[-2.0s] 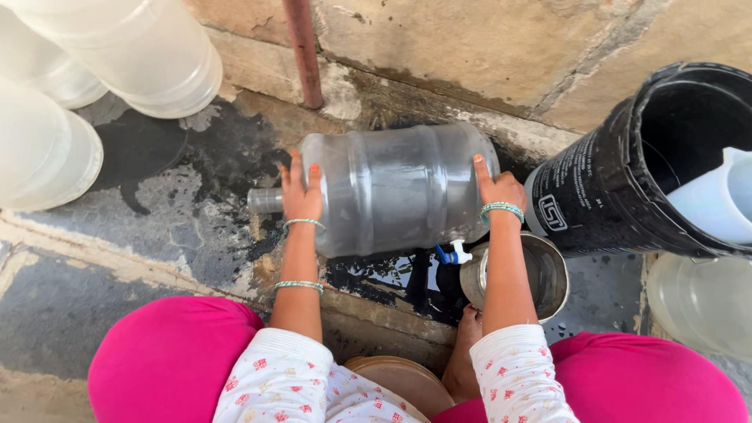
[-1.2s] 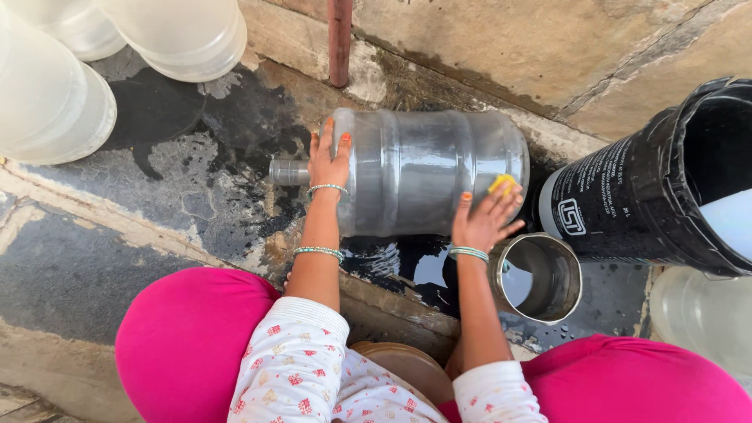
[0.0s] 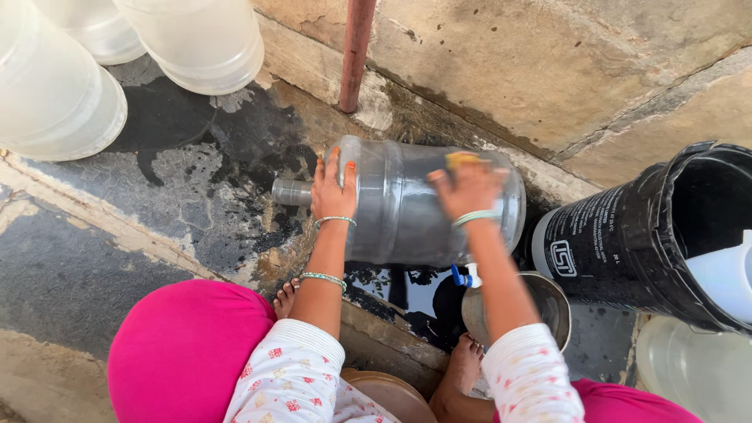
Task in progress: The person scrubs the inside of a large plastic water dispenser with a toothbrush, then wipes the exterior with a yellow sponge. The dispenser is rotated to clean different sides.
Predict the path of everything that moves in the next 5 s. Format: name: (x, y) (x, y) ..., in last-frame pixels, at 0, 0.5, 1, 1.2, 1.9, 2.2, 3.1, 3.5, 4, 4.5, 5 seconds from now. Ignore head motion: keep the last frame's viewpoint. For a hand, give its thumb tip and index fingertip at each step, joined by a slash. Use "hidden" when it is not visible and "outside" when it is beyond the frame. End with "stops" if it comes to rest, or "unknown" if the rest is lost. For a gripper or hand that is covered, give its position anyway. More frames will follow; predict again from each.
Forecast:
large clear plastic water dispenser with tap: (417, 204) (429, 205) (426, 214) (431, 203) (422, 219) (424, 221) (419, 214) (417, 220) (418, 214) (414, 203) (413, 210)
yellow sponge: (464, 161) (381, 149) (530, 231) (521, 227) (488, 214) (382, 211) (434, 203) (406, 230) (515, 259) (516, 231) (518, 203)
left hand: (353, 166)/(335, 149) (354, 162)/(340, 145) (356, 180)/(327, 159) (341, 184)/(323, 170) (364, 181)/(329, 163) (363, 181)/(330, 159) (353, 171)/(328, 158) (352, 171)/(333, 156) (348, 170)/(334, 155) (323, 171)/(314, 160) (347, 173)/(324, 156)
right hand: (433, 178)/(457, 165) (355, 162)/(364, 141) (501, 234)/(533, 222) (508, 230)/(518, 228) (437, 212)/(488, 208) (352, 248)/(379, 204) (395, 230)/(428, 202) (370, 261)/(401, 227) (487, 264)/(517, 254) (527, 227)/(520, 227) (497, 199)/(524, 200)

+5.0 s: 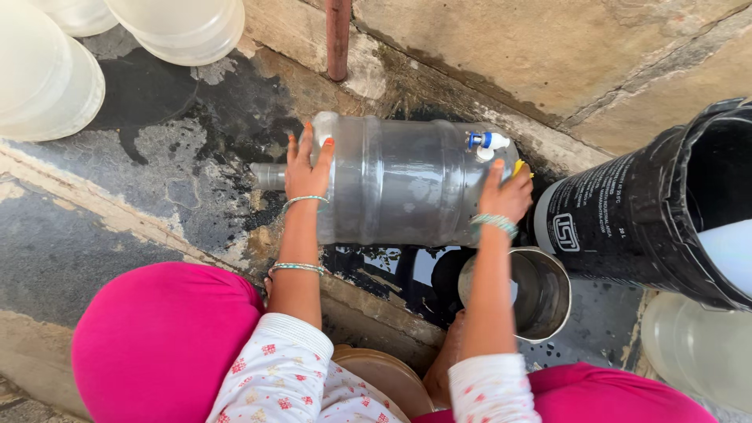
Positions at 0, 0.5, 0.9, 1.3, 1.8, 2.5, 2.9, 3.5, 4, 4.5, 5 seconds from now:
yellow sponge: (519, 170) (387, 195) (520, 208) (523, 209) (521, 196) (351, 197) (513, 213) (479, 231) (474, 178) (495, 170) (494, 181)
left hand: (332, 143)/(307, 124) (343, 144)/(305, 122) (343, 144)/(305, 122) (320, 129)/(304, 127) (338, 157)/(300, 134) (348, 147)/(316, 129) (346, 145)/(317, 129) (347, 146)/(321, 129) (335, 147)/(315, 138) (271, 167)/(241, 198) (277, 137)/(270, 138)
right hand: (496, 166)/(527, 166) (367, 220)/(393, 187) (489, 209)/(531, 200) (496, 200)/(516, 195) (494, 184)/(517, 191) (325, 236)/(350, 190) (470, 214)/(522, 208) (438, 234)/(480, 225) (452, 190)/(480, 169) (462, 176)/(498, 159) (482, 175)/(495, 164)

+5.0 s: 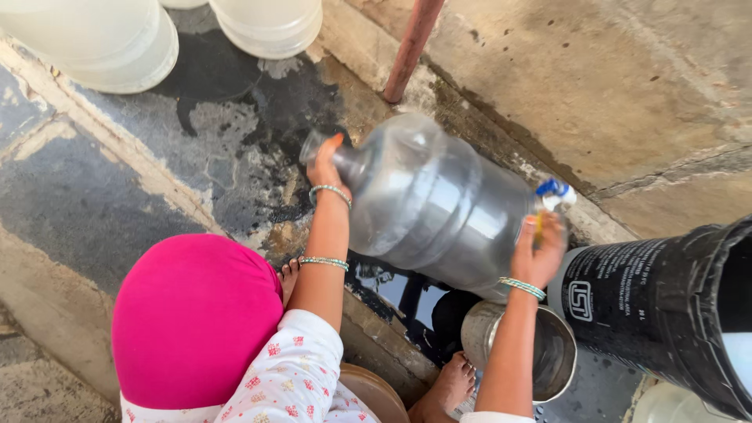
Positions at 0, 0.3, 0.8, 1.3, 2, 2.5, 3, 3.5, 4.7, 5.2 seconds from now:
large clear plastic water dispenser with tap: (437, 211) (435, 181) (467, 223) (470, 212) (494, 217) (479, 224) (469, 221) (466, 216) (484, 212) (535, 251)
yellow sponge: (539, 226) (587, 265) (606, 228) (619, 203) (489, 268) (454, 190) (488, 247) (522, 304) (474, 308) outside
white plastic jug: (740, 356) (740, 356) (740, 356) (740, 356) (740, 356) (740, 356) (740, 356) (740, 356) (740, 356) outside
left hand: (338, 140)/(329, 140) (417, 104)/(400, 92) (500, 168)/(491, 130) (499, 184)/(484, 135) (568, 236)/(579, 179) (575, 235)/(556, 172) (563, 193)/(529, 145) (552, 186)/(524, 142) (543, 173)/(528, 134) (595, 243)/(594, 205)
right hand: (530, 217)/(543, 210) (483, 236)/(516, 196) (527, 170)/(557, 137) (519, 169)/(533, 135) (388, 267)/(443, 226) (371, 205)/(421, 160) (492, 291)/(537, 261) (431, 280)/(467, 254) (448, 294)/(455, 285) outside

